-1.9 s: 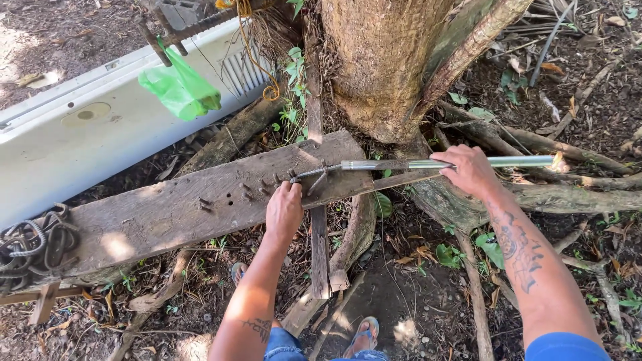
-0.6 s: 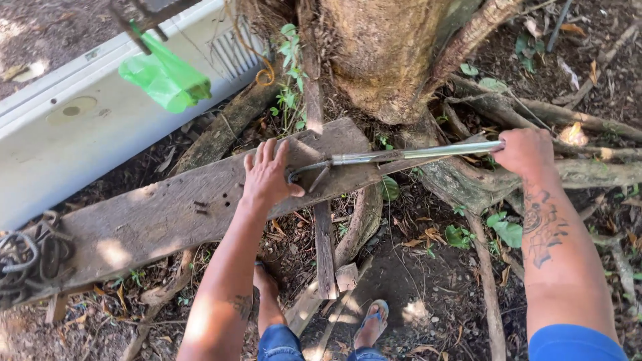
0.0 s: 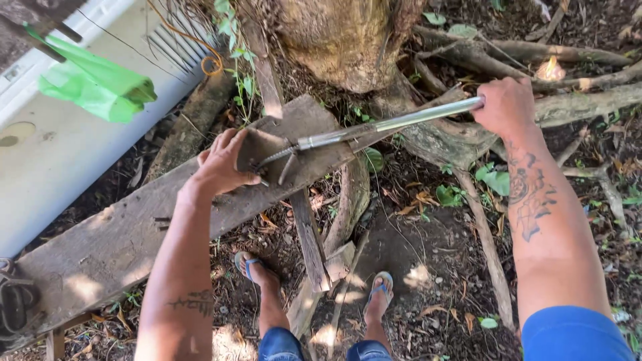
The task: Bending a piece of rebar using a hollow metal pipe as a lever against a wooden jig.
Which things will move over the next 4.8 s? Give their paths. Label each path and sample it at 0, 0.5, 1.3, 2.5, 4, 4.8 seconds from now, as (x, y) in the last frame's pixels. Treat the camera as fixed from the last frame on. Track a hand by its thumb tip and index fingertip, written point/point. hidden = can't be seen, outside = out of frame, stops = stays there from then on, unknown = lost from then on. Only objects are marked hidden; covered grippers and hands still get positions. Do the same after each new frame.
hollow silver metal pipe: (401, 121) (403, 116) (407, 117) (409, 136) (398, 189) (401, 193)
left hand: (260, 188)/(246, 127) (258, 179)/(249, 131) (261, 187)/(245, 122) (268, 191)/(253, 118) (268, 198)/(253, 129) (267, 200)/(251, 131)
right hand: (475, 102)/(484, 105) (481, 100)/(490, 99) (484, 103)/(492, 103) (496, 139)/(501, 142) (470, 242)/(481, 237) (467, 250)/(480, 252)

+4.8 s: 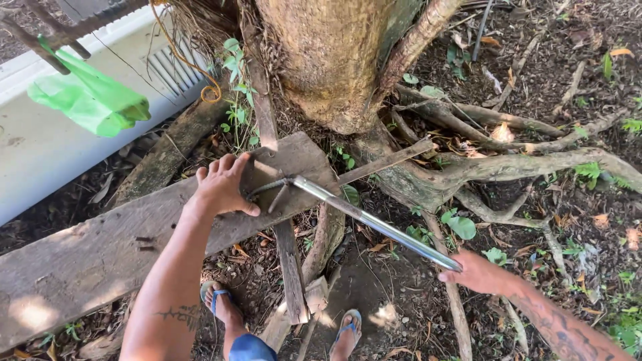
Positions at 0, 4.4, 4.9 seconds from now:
hollow silver metal pipe: (379, 226) hidden (275, 273)
left hand: (255, 221)/(246, 153) (278, 232)/(258, 188) (279, 295)/(273, 276)

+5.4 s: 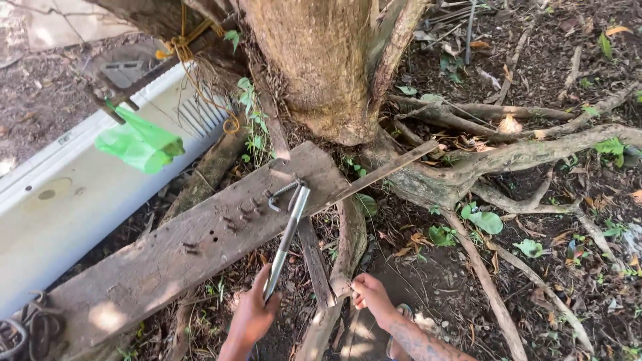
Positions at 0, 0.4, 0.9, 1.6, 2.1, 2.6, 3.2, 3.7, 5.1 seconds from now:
hollow silver metal pipe: (286, 244) (291, 239) (294, 238) (300, 237) (302, 232) (289, 252) (298, 241) (291, 242) (285, 284)
left hand: (278, 293)/(266, 264) (290, 284)/(280, 273) (296, 278)/(286, 278) (302, 278)/(296, 279) (299, 270)/(293, 271) (297, 280)/(288, 271) (299, 279)/(288, 274) (293, 290)/(282, 279) (290, 297)/(294, 304)
right hand: (354, 282)/(353, 284) (358, 279)/(360, 283) (351, 268)/(350, 271) (320, 242)/(324, 241) (321, 238)/(325, 240) (322, 239)/(325, 243) (318, 239)/(321, 242) (319, 240)/(322, 243) (319, 243)/(323, 248)

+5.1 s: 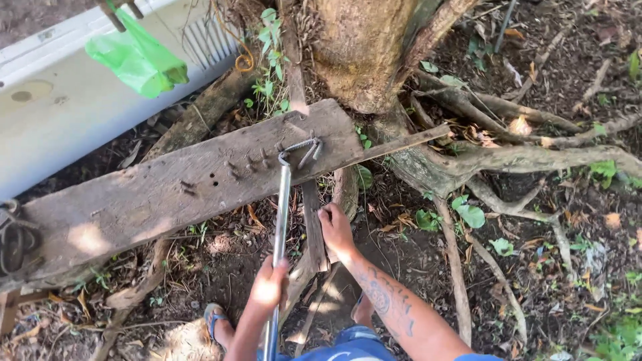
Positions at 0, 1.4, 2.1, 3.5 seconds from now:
hollow silver metal pipe: (280, 246) (324, 220) (328, 224) (315, 246)
left hand: (284, 259)/(285, 267) (371, 251)/(374, 256) (372, 253)/(371, 259) (347, 279)/(341, 282)
right hand: (321, 212)/(322, 218) (377, 281)/(379, 277) (373, 284)/(370, 279) (394, 256)/(389, 258)

